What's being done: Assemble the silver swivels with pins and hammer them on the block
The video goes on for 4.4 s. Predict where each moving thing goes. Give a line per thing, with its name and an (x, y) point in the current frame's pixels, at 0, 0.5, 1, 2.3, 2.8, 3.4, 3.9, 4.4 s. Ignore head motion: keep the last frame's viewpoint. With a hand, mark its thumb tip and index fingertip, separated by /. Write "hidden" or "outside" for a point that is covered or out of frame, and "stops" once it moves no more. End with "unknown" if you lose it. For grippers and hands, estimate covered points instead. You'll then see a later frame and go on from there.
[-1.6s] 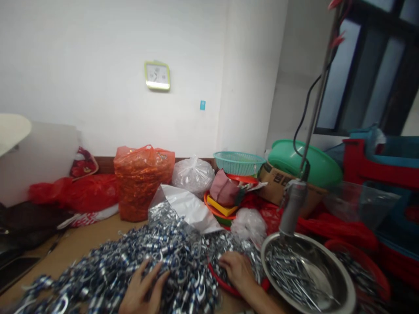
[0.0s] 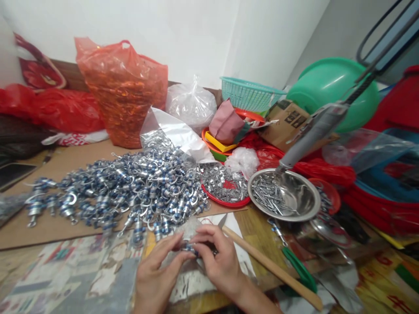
silver and blue swivel hook: (188, 249) (196, 254) (195, 265) (189, 260) (197, 251) (197, 252) (191, 262) (194, 273)
left hand: (187, 250)/(182, 235) (193, 250)/(195, 249) (191, 264)/(195, 269) (189, 264)/(185, 235) (192, 253)/(197, 247) (193, 251)/(201, 245) (189, 254)/(193, 259) (191, 262)/(196, 264)
right hand: (198, 245)/(196, 234) (207, 260)/(196, 256) (210, 270)/(196, 272) (194, 254)/(186, 259) (206, 247)/(196, 247) (200, 255)/(195, 253) (209, 269)/(193, 263) (217, 277)/(196, 271)

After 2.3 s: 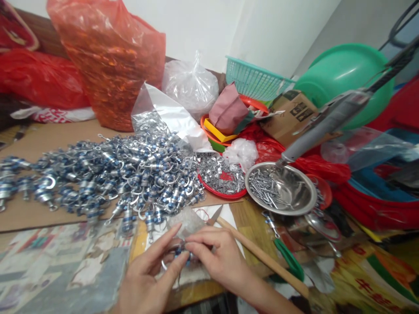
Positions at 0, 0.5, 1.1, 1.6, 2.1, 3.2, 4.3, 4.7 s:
wooden-handled hammer: (257, 250) (257, 250) (257, 250) (257, 250) (257, 250) (257, 250) (247, 247) (242, 245)
silver and blue swivel hook: (183, 253) (191, 243) (191, 245) (185, 257) (188, 268) (188, 256) stops
left hand: (183, 257)/(179, 227) (186, 245)/(191, 239) (187, 243)/(196, 237) (183, 248)/(187, 253) (185, 256)/(190, 258) (189, 249)/(175, 219) (187, 251)/(171, 216) (186, 251)/(171, 216)
right hand: (188, 247)/(180, 252) (201, 240)/(191, 240) (195, 248)/(189, 246) (205, 264)/(187, 258) (212, 272)/(190, 267) (230, 186)/(226, 185) (230, 228)/(229, 218) (237, 248)/(228, 226)

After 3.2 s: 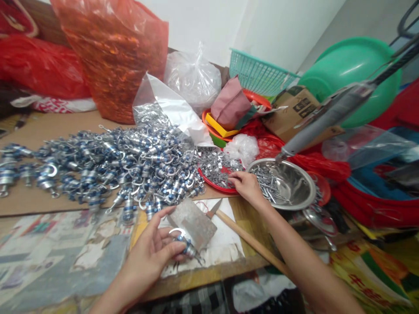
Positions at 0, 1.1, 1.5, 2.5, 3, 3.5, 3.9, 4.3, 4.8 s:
wooden-handled hammer: (249, 238) (244, 238) (239, 236) (248, 243) stops
silver and blue swivel hook: (186, 244) (186, 244) (185, 242) (192, 238) (192, 237) (193, 236) (190, 235) (197, 239) (188, 244)
left hand: (187, 237)/(174, 209) (185, 239)/(170, 206) (185, 239)/(170, 206) (186, 237)/(188, 237) (183, 235)/(191, 235) (185, 235)/(193, 234) (185, 236)/(188, 220) (185, 239)/(191, 238) (185, 240)/(188, 238)
right hand: (230, 180)/(225, 179) (228, 220)/(227, 211) (234, 237)/(226, 216) (227, 182)/(222, 180) (225, 178)/(224, 177) (221, 175)/(223, 172) (195, 217)/(193, 218) (194, 246)/(193, 236) (196, 252)/(189, 248)

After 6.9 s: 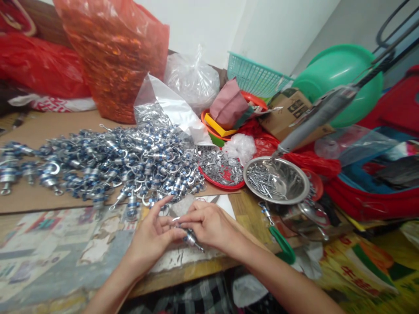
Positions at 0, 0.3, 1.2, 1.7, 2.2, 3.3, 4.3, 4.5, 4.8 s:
wooden-handled hammer: (245, 234) (245, 234) (240, 226) (244, 233) stops
silver and blue swivel hook: (189, 235) (189, 234) (189, 234) (194, 230) (189, 225) (192, 233) (187, 234) (188, 234) (189, 238)
left hand: (187, 229)/(171, 197) (188, 229)/(171, 198) (187, 229)/(180, 213) (189, 226)/(192, 224) (188, 226)/(186, 207) (186, 234)/(193, 237) (194, 236)/(181, 209) (192, 235)/(176, 207) (194, 236)/(179, 206)
right hand: (180, 224)/(174, 221) (220, 213)/(217, 201) (230, 226)/(224, 208) (220, 171)/(221, 167) (194, 215)/(188, 215) (208, 252)/(197, 247) (199, 232)/(195, 230) (225, 179)/(221, 178) (221, 172)/(221, 168)

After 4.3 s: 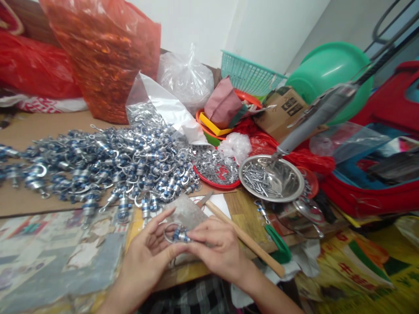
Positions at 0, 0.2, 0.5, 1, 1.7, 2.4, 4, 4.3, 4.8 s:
wooden-handled hammer: (240, 234) (240, 234) (240, 234) (240, 234) (240, 234) (235, 224) (240, 233) stops
left hand: (186, 237)/(174, 209) (183, 236)/(169, 208) (185, 237)/(172, 207) (181, 234)/(169, 202) stops
right hand: (191, 233)/(187, 231) (220, 179)/(216, 178) (216, 172)/(217, 168) (189, 223)/(178, 227) (190, 242)/(178, 227) (229, 221)/(227, 215) (211, 173)/(211, 170) (220, 172)/(217, 173) (191, 208)/(184, 213)

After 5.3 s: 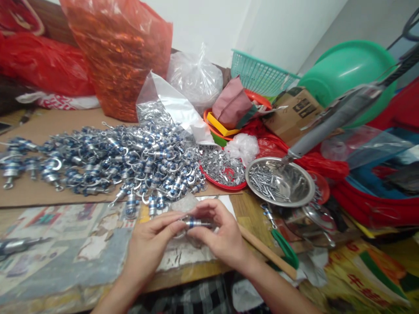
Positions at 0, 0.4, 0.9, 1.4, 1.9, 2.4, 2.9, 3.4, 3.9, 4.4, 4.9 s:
wooden-handled hammer: (249, 236) (249, 236) (249, 236) (249, 236) (249, 236) (249, 236) (245, 233) (244, 246) (245, 230) stops
silver and blue swivel hook: (194, 223) (188, 225) (185, 230) (189, 238) (188, 236) (189, 239) (187, 236) (188, 238) (190, 237) (192, 234) (193, 229)
left hand: (184, 221)/(187, 217) (185, 223)/(188, 225) (190, 233)/(181, 206) (189, 232)/(182, 206) (188, 234)/(177, 202) (187, 235)/(178, 201) (188, 235)/(179, 202) (188, 234)/(177, 200) (185, 232)/(187, 234) (187, 233)/(192, 228) (193, 232)/(197, 216)
right hand: (190, 229)/(193, 212) (202, 242)/(189, 237) (193, 237)/(188, 233) (227, 178)/(222, 176) (213, 189)/(212, 189) (181, 229)/(178, 228) (229, 223)/(228, 217) (231, 246)/(210, 225) (227, 189)/(223, 187) (230, 174)/(228, 175) (205, 230)/(203, 231)

